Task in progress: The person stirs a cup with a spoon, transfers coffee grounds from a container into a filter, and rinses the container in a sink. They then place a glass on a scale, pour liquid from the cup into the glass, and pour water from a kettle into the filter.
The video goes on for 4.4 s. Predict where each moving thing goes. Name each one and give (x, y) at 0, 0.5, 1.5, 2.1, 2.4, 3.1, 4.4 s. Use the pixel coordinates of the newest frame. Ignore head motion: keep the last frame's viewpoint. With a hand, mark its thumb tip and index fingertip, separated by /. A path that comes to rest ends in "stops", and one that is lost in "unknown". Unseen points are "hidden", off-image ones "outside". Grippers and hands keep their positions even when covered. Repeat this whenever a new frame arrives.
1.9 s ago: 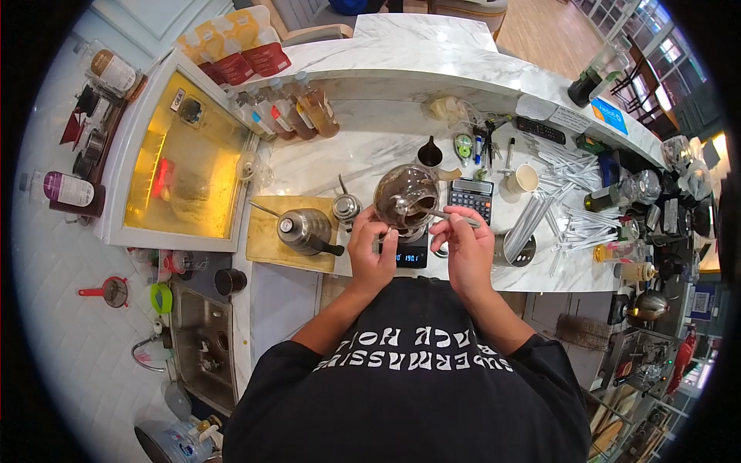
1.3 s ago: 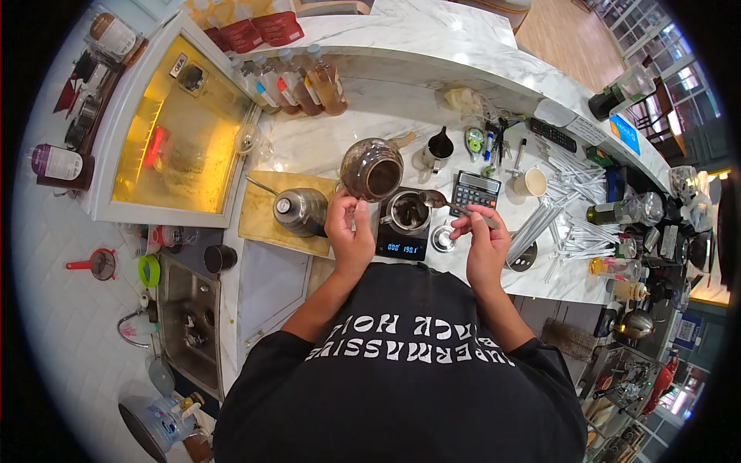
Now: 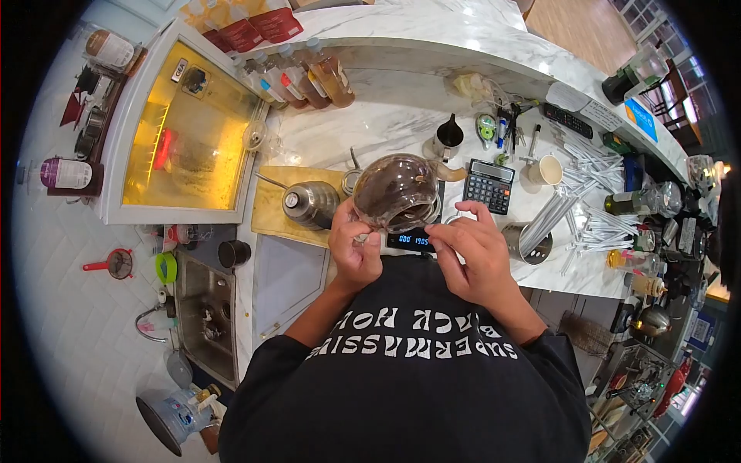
glass teapot with coffee grounds: (396, 192) (398, 192) (394, 192) (400, 186) (391, 177) (366, 175) (389, 193)
metal spoon: (421, 229) (421, 227) (418, 225) (427, 206) (443, 195) (439, 207) (413, 226)
left hand: (378, 230)/(368, 222) (377, 229)/(367, 221) (370, 230)/(360, 220) (380, 217)/(373, 214) (375, 207)/(369, 205) (353, 208)/(351, 207) (365, 228)/(360, 223)
right hand: (436, 244)/(431, 231) (435, 238)/(429, 228) (434, 241)/(427, 231) (444, 206)/(432, 201) (464, 196)/(452, 191) (446, 213)/(442, 202) (422, 239)/(418, 229)

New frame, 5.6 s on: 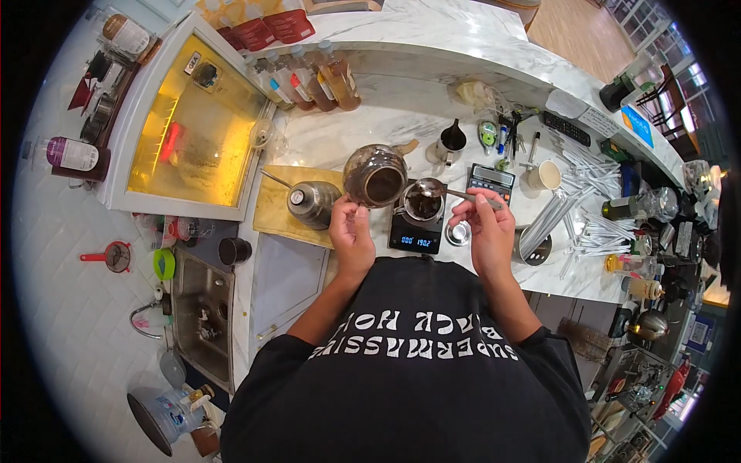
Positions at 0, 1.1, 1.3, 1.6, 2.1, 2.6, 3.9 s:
glass teapot with coffee grounds: (375, 175) (399, 174) (397, 141) (403, 123) (410, 124) stops
metal spoon: (459, 194) (426, 180) (417, 110) stops
left hand: (363, 207)/(360, 207) (376, 190)/(380, 195) (377, 154)/(382, 160) (389, 126)/(391, 134) (399, 121)/(401, 129) (403, 130)/(400, 134) (276, 223)/(280, 218)
right hand: (480, 193)/(467, 188) (432, 193)/(447, 156) (459, 190)/(471, 161) (463, 195)/(467, 175) (477, 182)/(492, 156) (468, 194)/(486, 165) (366, 193)/(366, 209)

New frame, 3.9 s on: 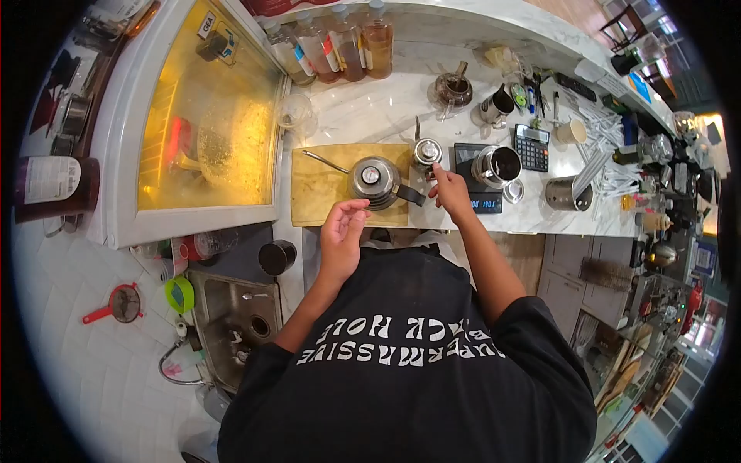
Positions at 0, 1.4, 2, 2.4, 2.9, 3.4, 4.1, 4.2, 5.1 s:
small steel spouted pot: (427, 155) (568, 190) (566, 167) (561, 154) (566, 149) (563, 144) (561, 148) (561, 151) (558, 155)
small steel pot lid: (427, 150) (559, 192) (561, 183) (558, 178) (564, 175) (562, 173) (559, 177) (560, 178) (554, 181)
left hand: (361, 210)/(363, 202) (447, 187)/(447, 182) (475, 199)/(472, 194) (472, 190)/(469, 185) (471, 180)/(468, 176) (472, 180)/(467, 176) (474, 187)/(469, 182) (472, 188)/(468, 183) (472, 210)/(467, 205)
right hand: (435, 162)/(430, 179) (568, 197)/(578, 209) (566, 183)/(576, 179) (563, 177)/(572, 169) (567, 173)/(581, 166) (565, 170)/(579, 162) (563, 174)/(573, 167) (564, 176)/(573, 169) (559, 181)/(573, 175)

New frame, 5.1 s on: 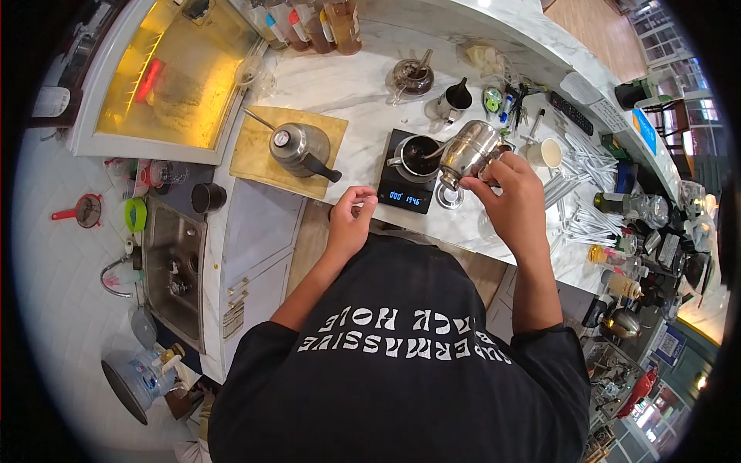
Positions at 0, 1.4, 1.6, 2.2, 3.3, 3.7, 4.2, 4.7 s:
small steel spouted pot: (469, 150) (246, 239) (214, 258) (188, 277) (152, 258) (155, 245) (175, 232) (191, 224)
small steel pot lid: (449, 178) (260, 231) (225, 250) (181, 281) (156, 259) (155, 249) (179, 262) (195, 252)
left hand: (373, 196)/(373, 191) (239, 258)/(236, 251) (205, 279)/(200, 272) (185, 291)/(172, 279) (156, 260)/(150, 254) (155, 252)/(149, 246) (180, 262)/(175, 257) (196, 254)/(191, 246)
right hand: (465, 183)/(489, 181) (272, 233)/(284, 249) (236, 257)/(243, 266) (201, 275)/(210, 280) (160, 260)/(163, 256) (163, 249)/(168, 247) (181, 231)/(187, 237) (197, 226)/(203, 227)

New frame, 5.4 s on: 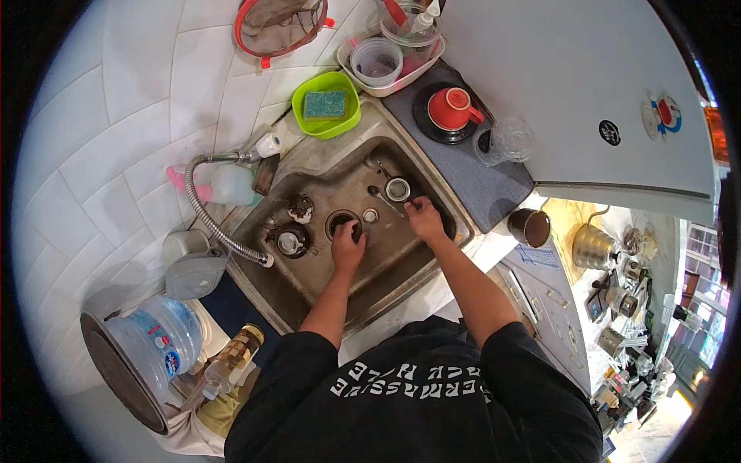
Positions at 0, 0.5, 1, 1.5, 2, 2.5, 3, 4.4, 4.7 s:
steel gooseneck kettle with black handle: (594, 248) (594, 248) (594, 248) (594, 248) (594, 248) (594, 250) (594, 251) (619, 360) (612, 359)
left hand: (364, 232)/(356, 218) (361, 271)/(353, 259) (402, 297)/(398, 285) (530, 312)/(532, 302) (577, 297)/(580, 288) (592, 264)/(594, 253) (595, 260)/(598, 249) (601, 289)/(608, 280) (594, 289)/(602, 279)
right hand: (404, 201)/(414, 199) (455, 234)/(458, 221) (515, 299)/(520, 282) (579, 318)/(582, 309) (603, 292)/(610, 281) (605, 274)/(599, 281) (606, 274)/(600, 282) (617, 383)/(614, 389) (611, 379)/(607, 387)

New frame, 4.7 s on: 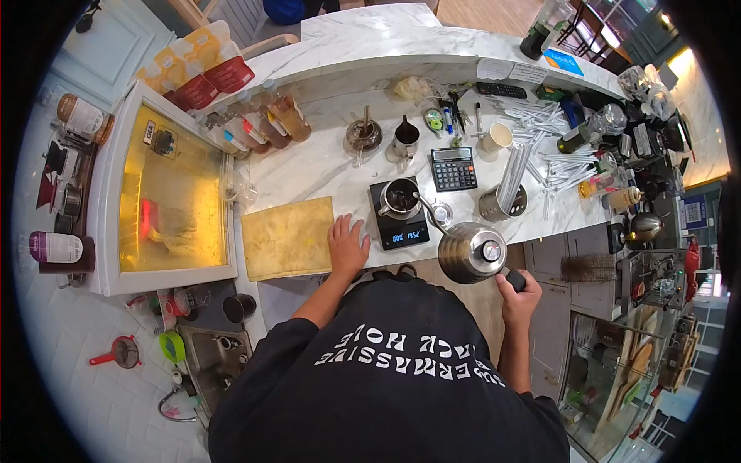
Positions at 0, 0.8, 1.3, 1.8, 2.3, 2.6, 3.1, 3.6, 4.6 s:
steel gooseneck kettle with black handle: (471, 252) (475, 244) (477, 239) (482, 240) (479, 236) (487, 234) (481, 244) (487, 236) (479, 253)

